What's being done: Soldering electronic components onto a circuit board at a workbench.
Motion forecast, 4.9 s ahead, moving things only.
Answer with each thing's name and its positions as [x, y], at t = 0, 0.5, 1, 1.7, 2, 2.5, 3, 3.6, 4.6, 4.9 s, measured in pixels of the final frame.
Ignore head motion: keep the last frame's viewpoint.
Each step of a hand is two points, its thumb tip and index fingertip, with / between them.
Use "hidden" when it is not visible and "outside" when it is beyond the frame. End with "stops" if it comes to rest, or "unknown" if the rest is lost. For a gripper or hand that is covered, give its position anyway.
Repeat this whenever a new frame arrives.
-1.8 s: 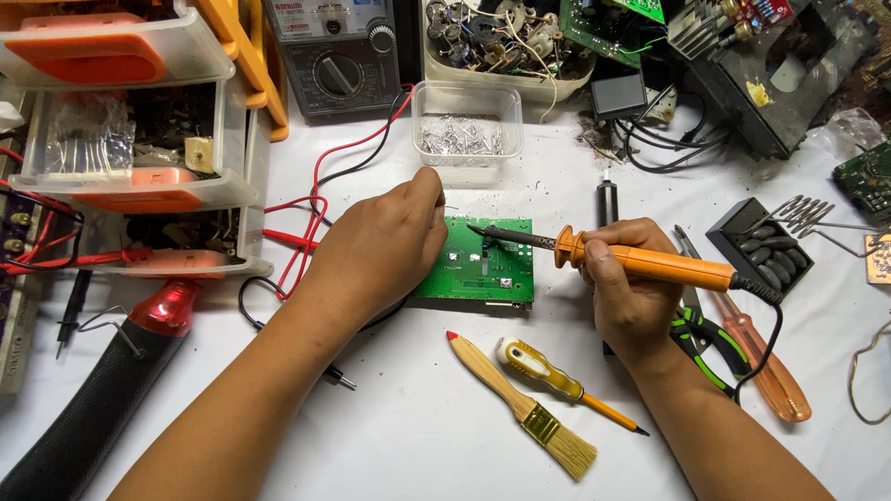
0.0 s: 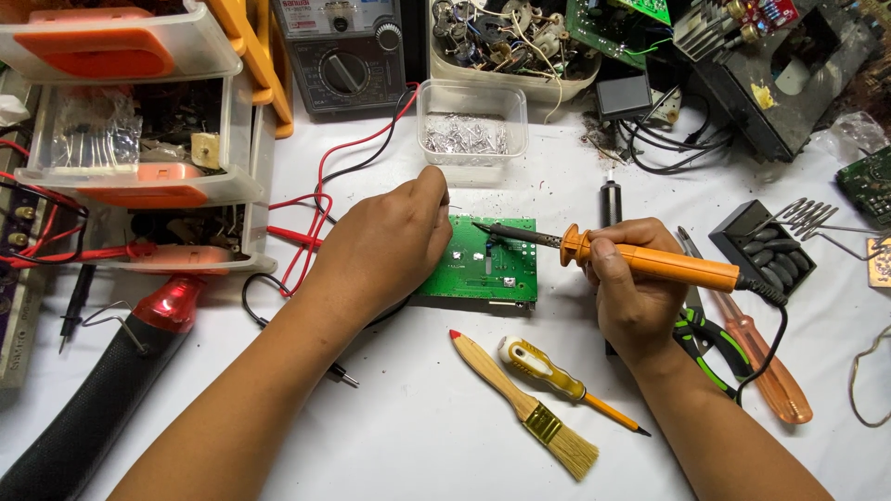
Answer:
orange soldering iron: [629, 257] [656, 255] [664, 250] [669, 248] [667, 246] [653, 252] [642, 252] [642, 253] stops
thin solder wire: [455, 207] [457, 204] [472, 200] [464, 208] [477, 205] [481, 209] [467, 198] [468, 210] stops
left hand: [436, 205]/[434, 206] [436, 203]/[435, 202] [444, 203]/[450, 202] [440, 209]/[434, 211] [452, 208]/[444, 206] [459, 211]/[451, 215] [448, 201]/[443, 201] [449, 207]/[444, 211] stops
right hand: [607, 239]/[597, 239] [636, 235]/[624, 233] [641, 227]/[628, 229] [648, 230]/[636, 227] [646, 230]/[632, 227] [632, 234]/[620, 233] [622, 236]/[610, 235] stops

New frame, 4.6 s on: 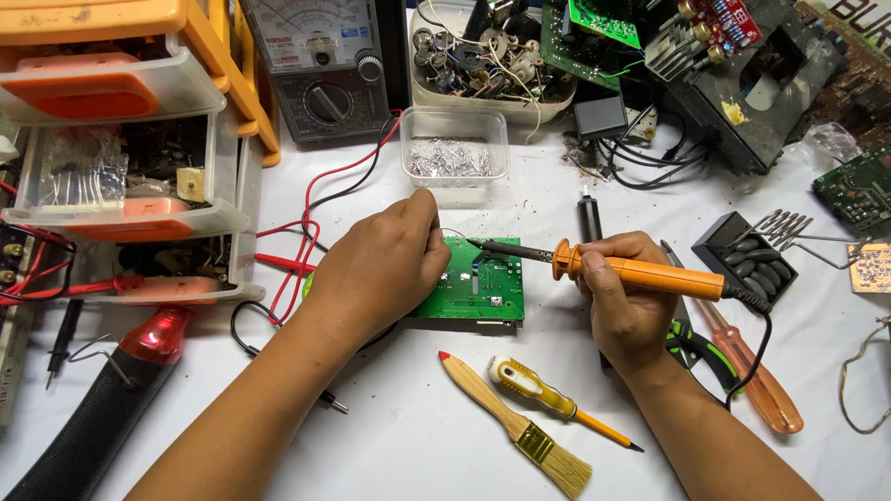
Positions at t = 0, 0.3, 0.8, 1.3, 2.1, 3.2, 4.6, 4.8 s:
left hand: [432, 229]/[427, 235] [429, 229]/[426, 233] [428, 228]/[425, 234] [430, 232]/[427, 236] [435, 238]/[429, 241] [431, 232]/[427, 238] [413, 223]/[417, 224] [412, 223]/[417, 224]

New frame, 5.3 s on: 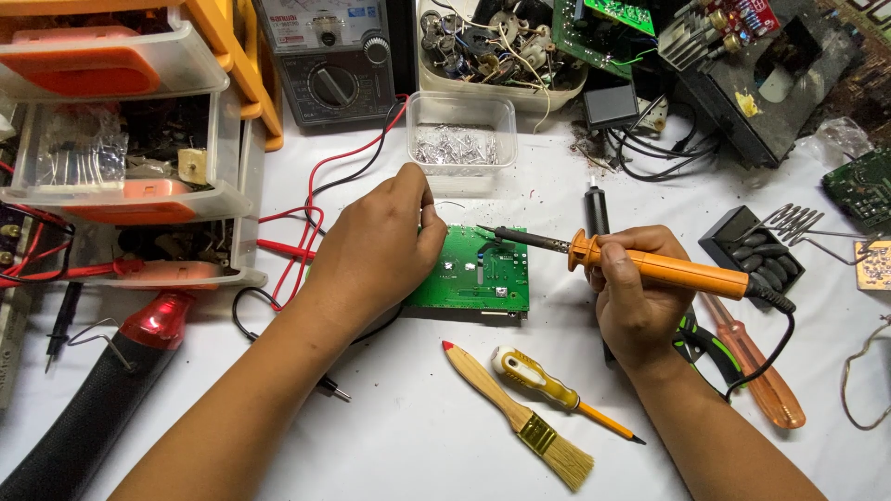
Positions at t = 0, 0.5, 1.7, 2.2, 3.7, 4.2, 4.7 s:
orange soldering iron: [636, 263] [646, 262] [661, 258] [663, 255] [649, 257] stops
thin solder wire: [448, 202] [439, 184] hidden [478, 211] [470, 213] stops
left hand: [416, 208]/[419, 210] [407, 195]/[409, 199] [395, 278]/[397, 262] [446, 217]/[441, 221] stops
right hand: [617, 246]/[605, 245] [625, 244]/[618, 245] [643, 240]/[628, 239] [645, 237]/[630, 236] [623, 242]/[613, 242] stops

